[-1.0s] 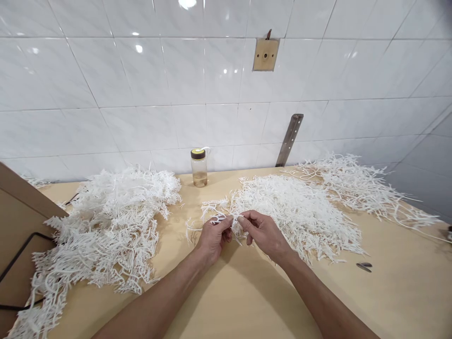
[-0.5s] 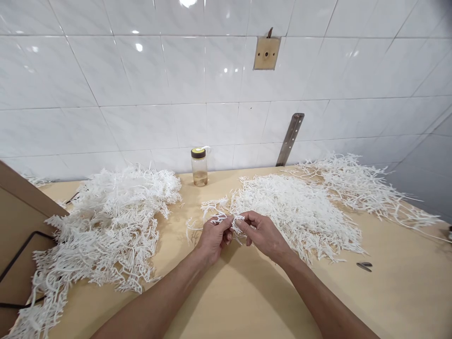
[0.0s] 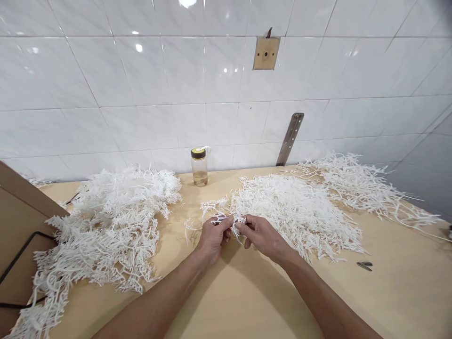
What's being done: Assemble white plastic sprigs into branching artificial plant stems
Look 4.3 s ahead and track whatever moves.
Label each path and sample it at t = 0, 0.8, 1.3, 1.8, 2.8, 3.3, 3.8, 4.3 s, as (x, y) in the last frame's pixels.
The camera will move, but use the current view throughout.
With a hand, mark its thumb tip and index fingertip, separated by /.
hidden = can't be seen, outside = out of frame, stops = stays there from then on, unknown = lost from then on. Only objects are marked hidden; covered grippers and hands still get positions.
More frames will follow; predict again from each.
left hand: (236, 216)/(231, 226) (240, 220)/(235, 232) (239, 219)/(229, 235) (237, 216)/(226, 230) (237, 218)/(230, 228) (240, 219)/(231, 229) unknown
right hand: (237, 224)/(242, 234) (238, 229)/(244, 239) (238, 229)/(245, 239) (240, 222)/(242, 230) (242, 222)/(242, 227) (243, 220)/(245, 229) (244, 223)/(243, 227) (249, 221)/(248, 225)

